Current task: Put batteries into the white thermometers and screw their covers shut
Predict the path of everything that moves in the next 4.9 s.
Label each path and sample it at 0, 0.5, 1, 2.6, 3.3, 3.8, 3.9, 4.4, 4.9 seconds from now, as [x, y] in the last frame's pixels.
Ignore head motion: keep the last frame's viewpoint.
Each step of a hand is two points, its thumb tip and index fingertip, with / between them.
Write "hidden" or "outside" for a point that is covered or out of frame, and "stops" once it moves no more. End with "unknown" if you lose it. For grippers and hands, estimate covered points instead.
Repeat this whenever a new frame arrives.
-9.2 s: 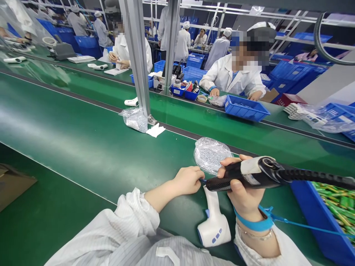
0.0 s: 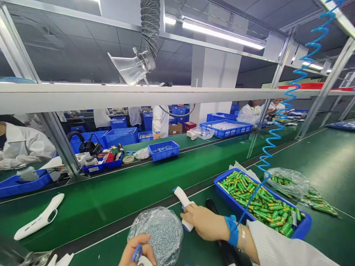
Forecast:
white thermometer: hidden hidden hidden outside outside [164, 263] [176, 202] [194, 174] [194, 174]
white thermometer: [185, 205] [184, 216] [184, 216] [184, 216] [184, 216] [184, 216] [184, 216] [184, 216] [191, 214]
white thermometer: [40, 219] [40, 219] [40, 219] [40, 219] [40, 219] [40, 219] [40, 219] [142, 183] [137, 204]
right hand: [188, 218]/[185, 207] [223, 183]/[225, 182] [200, 201]/[197, 198] outside/[156, 248] outside/[150, 265] [168, 222]/[168, 220] [184, 189]/[181, 193] [207, 218]/[196, 204] [194, 230]/[183, 211]

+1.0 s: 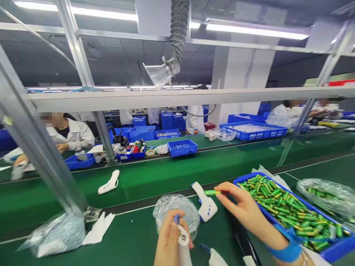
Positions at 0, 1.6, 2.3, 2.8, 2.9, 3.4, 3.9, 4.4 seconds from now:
white thermometer: hidden outside outside [180, 232] [193, 191] [277, 160] stops
white thermometer: [205, 204] [205, 204] [205, 204] [205, 204] [205, 204] [205, 204] [210, 202] outside
white thermometer: [109, 183] [109, 183] [109, 183] [109, 183] [109, 183] [166, 171] [162, 187] outside
right hand: [218, 193]/[215, 191] [190, 242]/[181, 218] [188, 234]/[176, 228] [189, 203]/[188, 203] [203, 181]/[200, 185] [224, 214]/[213, 200] [211, 222]/[200, 203] outside

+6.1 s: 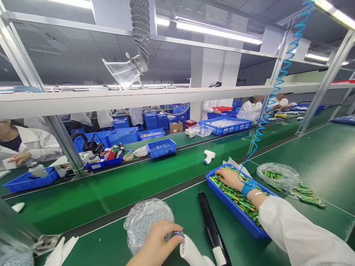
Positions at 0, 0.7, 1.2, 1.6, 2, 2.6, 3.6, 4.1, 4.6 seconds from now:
black electric screwdriver: [214, 231] [214, 231] [214, 231] [214, 231] [214, 231] [214, 231] [214, 231] [197, 224] [188, 190]
white thermometer: [194, 253] [178, 261] outside [181, 260] outside outside [166, 170] stops
white thermometer: [18, 208] [18, 208] [18, 208] [18, 208] [18, 208] [18, 208] [90, 193] [91, 216] outside
pair of green batteries: hidden [203, 188] [188, 218] [179, 218] [179, 222] hidden hidden hidden hidden
left hand: [181, 235]/[185, 235] [174, 208]/[181, 216] [173, 207]/[182, 217] [164, 207]/[173, 209] [167, 207]/[175, 209] [164, 228]/[179, 213] [100, 198]/[95, 194] [94, 228]/[93, 221] outside
right hand: [216, 177]/[216, 175] [207, 184]/[204, 185] [184, 220]/[185, 224] [181, 227]/[171, 220] [178, 224]/[174, 221] [184, 254]/[173, 237] unknown

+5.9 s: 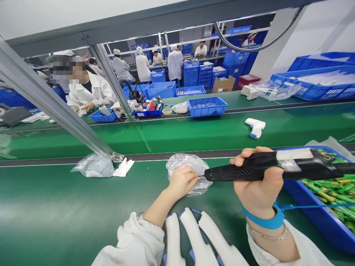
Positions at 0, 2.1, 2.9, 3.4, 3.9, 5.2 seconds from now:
black electric screwdriver: [272, 167] outside hidden hidden hidden hidden
white thermometer: [197, 240] [198, 236] outside outside outside [206, 261]
left hand: [200, 177]/[200, 177] outside [206, 244]/[211, 239] [202, 251]/[207, 241] [194, 249]/[200, 235] outside
right hand: [279, 168]/[258, 152] [205, 251]/[197, 214] unknown

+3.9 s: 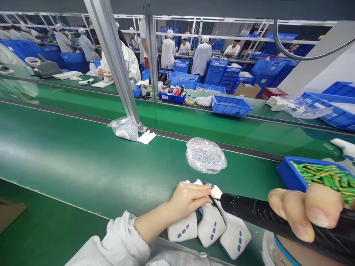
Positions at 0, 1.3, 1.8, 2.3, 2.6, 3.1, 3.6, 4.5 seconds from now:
black electric screwdriver: [283, 219] [207, 165] [201, 167] [223, 189] [244, 210] [221, 177] [190, 168] [186, 162]
white thermometer: [183, 225] [183, 225] [183, 225] [183, 225] [183, 225] [182, 217] [188, 216] [187, 215]
left hand: [212, 200]/[214, 195] [218, 228]/[212, 224] [217, 228]/[212, 224] [200, 201]/[204, 200] [200, 200]/[203, 198] [186, 211]/[184, 194] [193, 248]/[190, 220] [191, 245]/[189, 220]
right hand: outside/[337, 201] [196, 174]/[196, 160] [193, 176]/[192, 159] unknown

